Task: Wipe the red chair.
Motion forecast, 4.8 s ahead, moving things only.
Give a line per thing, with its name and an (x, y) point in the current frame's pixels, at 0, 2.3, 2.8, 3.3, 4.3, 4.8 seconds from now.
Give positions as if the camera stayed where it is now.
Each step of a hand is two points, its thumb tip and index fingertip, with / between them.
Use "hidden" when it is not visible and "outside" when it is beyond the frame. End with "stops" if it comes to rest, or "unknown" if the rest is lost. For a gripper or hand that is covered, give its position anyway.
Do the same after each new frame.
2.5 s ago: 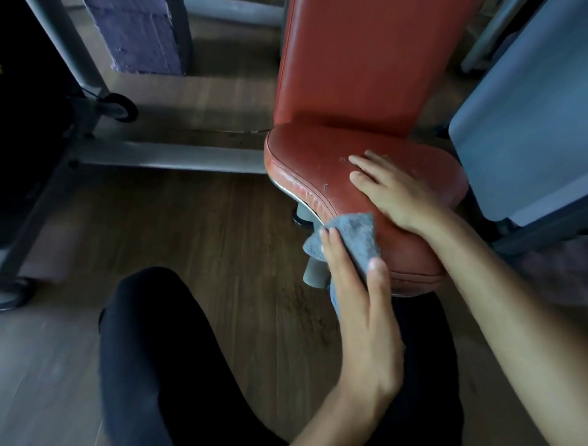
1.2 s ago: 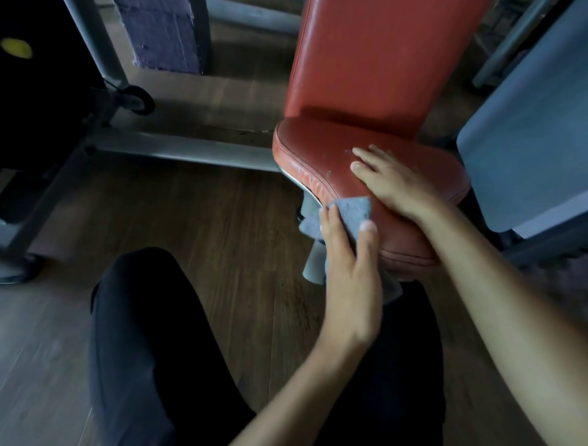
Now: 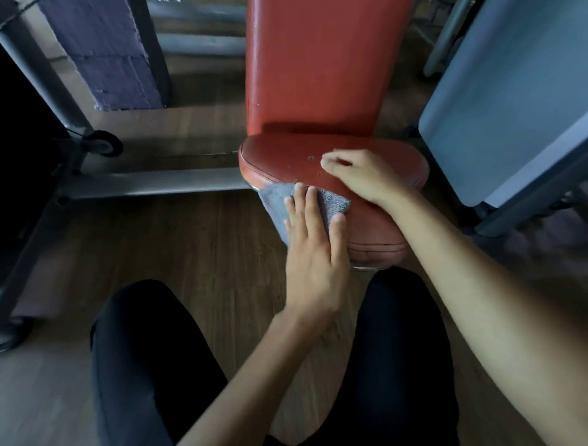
grey cleaning cloth: (296, 208) (351, 215) (335, 226) (326, 231) (315, 236) (345, 248)
right hand: (321, 159)/(319, 156) (353, 195)/(393, 193) (341, 232)/(389, 255) (336, 233)/(385, 257) (335, 237)/(380, 261) (380, 246)/(410, 258)

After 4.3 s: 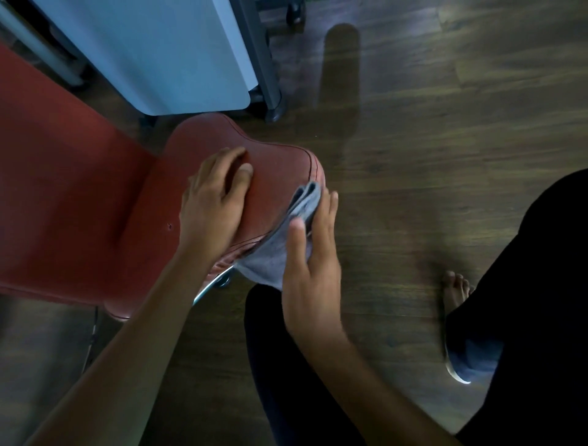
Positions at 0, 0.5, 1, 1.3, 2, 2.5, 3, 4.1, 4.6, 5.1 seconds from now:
grey cleaning cloth: (283, 241) (300, 213) (288, 240) (292, 228) (306, 181) (317, 169) (282, 163) (232, 127) (213, 126) (212, 125)
left hand: (246, 163)/(243, 144) (248, 163)/(245, 145) (245, 165)/(242, 144) (248, 163)/(244, 145) (230, 147)/(213, 141) (229, 141)/(195, 148) (228, 143)/(190, 150) (194, 133)/(173, 129) stops
right hand: (295, 217)/(324, 182) (313, 176)/(324, 156) (294, 221)/(321, 185) (306, 199)/(322, 170) (301, 141)/(288, 140) (311, 147)/(285, 141) (264, 136)/(245, 139) (233, 120)/(225, 115) (213, 114)/(202, 131) (202, 110)/(206, 134)

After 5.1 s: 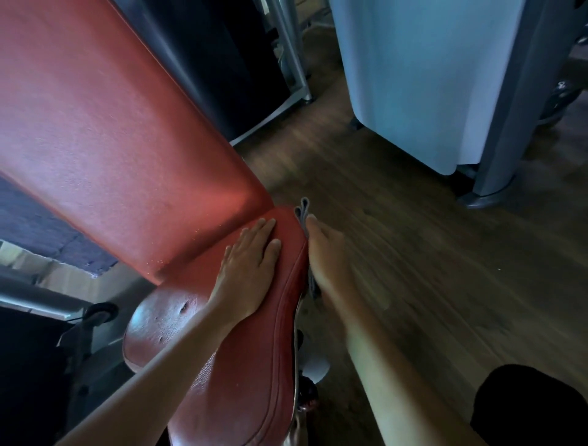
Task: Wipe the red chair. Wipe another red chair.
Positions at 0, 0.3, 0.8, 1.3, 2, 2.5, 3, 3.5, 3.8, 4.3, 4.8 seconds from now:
grey cleaning cloth: (306, 235) (307, 232) (315, 266) (254, 363) (237, 277) (213, 302) (220, 314) (225, 299) (182, 328) hidden hidden
left hand: (275, 238)/(273, 215) (276, 238)/(273, 214) (285, 237)/(279, 214) (236, 249)/(243, 233) (170, 300)/(180, 276) (170, 301)/(179, 276) (170, 300)/(179, 277) (173, 299)/(181, 277) (98, 355)/(115, 317) unknown
right hand: (309, 216)/(294, 239) (305, 202)/(295, 233) (311, 230)/(298, 228) (249, 359)/(254, 308) (185, 305)/(190, 279) (181, 325)/(195, 277) (190, 316)/(192, 281) (204, 294)/(202, 264) (158, 320)/(168, 283) unknown

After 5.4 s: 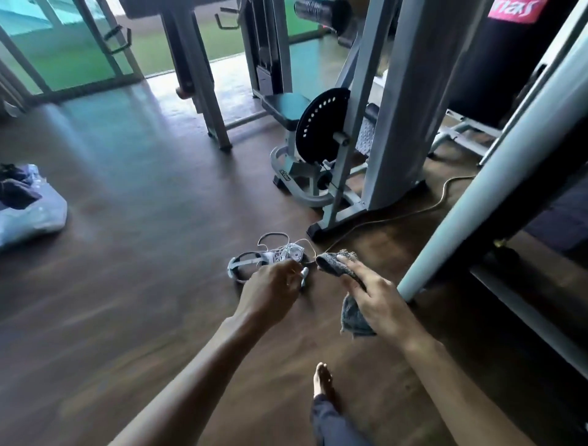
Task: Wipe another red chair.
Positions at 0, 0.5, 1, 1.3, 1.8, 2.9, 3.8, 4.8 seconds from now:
grey cleaning cloth: (349, 287) (348, 150) (394, 109) (447, 100) (517, 75) outside outside outside
left hand: (302, 274)/(304, 272) (316, 142)/(321, 143) (371, 89)/(375, 93) (430, 72)/(436, 76) (494, 60)/(498, 62) outside outside outside
right hand: (341, 276)/(339, 254) (342, 139)/(344, 132) (394, 99)/(400, 95) (449, 91)/(450, 93) (523, 67)/(530, 67) outside outside outside

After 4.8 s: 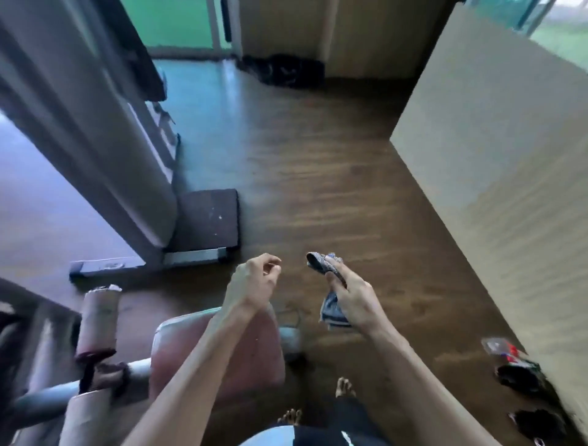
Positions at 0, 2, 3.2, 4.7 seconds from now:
grey cleaning cloth: (330, 288) (262, 308) (235, 316) (208, 322)
left hand: (278, 268)/(283, 266) (272, 353)/(258, 356) (226, 363)/(212, 376) (225, 367)/(210, 382)
right hand: (328, 277)/(324, 259) (268, 311)/(254, 309) (237, 320)/(223, 314) (219, 332)/(204, 334)

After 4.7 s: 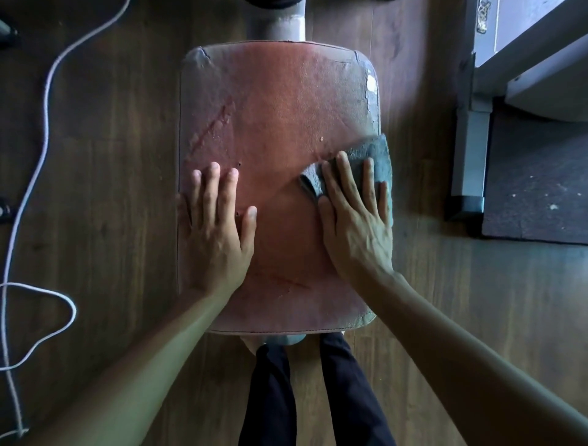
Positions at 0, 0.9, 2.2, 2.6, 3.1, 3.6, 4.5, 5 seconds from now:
grey cleaning cloth: (356, 175) (346, 167) (339, 120) (330, 84) (282, 144) (285, 138) (226, 188) (215, 174)
left hand: (248, 207)/(226, 172) (247, 208)/(225, 172) (248, 209)/(226, 174) (249, 209)/(227, 174) (273, 178)/(266, 144) (319, 131)/(294, 90) (245, 182)/(214, 150) (236, 172)/(196, 147)
right hand: (327, 198)/(330, 164) (312, 191)/(318, 154) (314, 156)/(307, 120) (306, 115)/(298, 77) (305, 112)/(305, 92) (337, 95)/(335, 79) (290, 127)/(299, 87) (291, 127)/(300, 86)

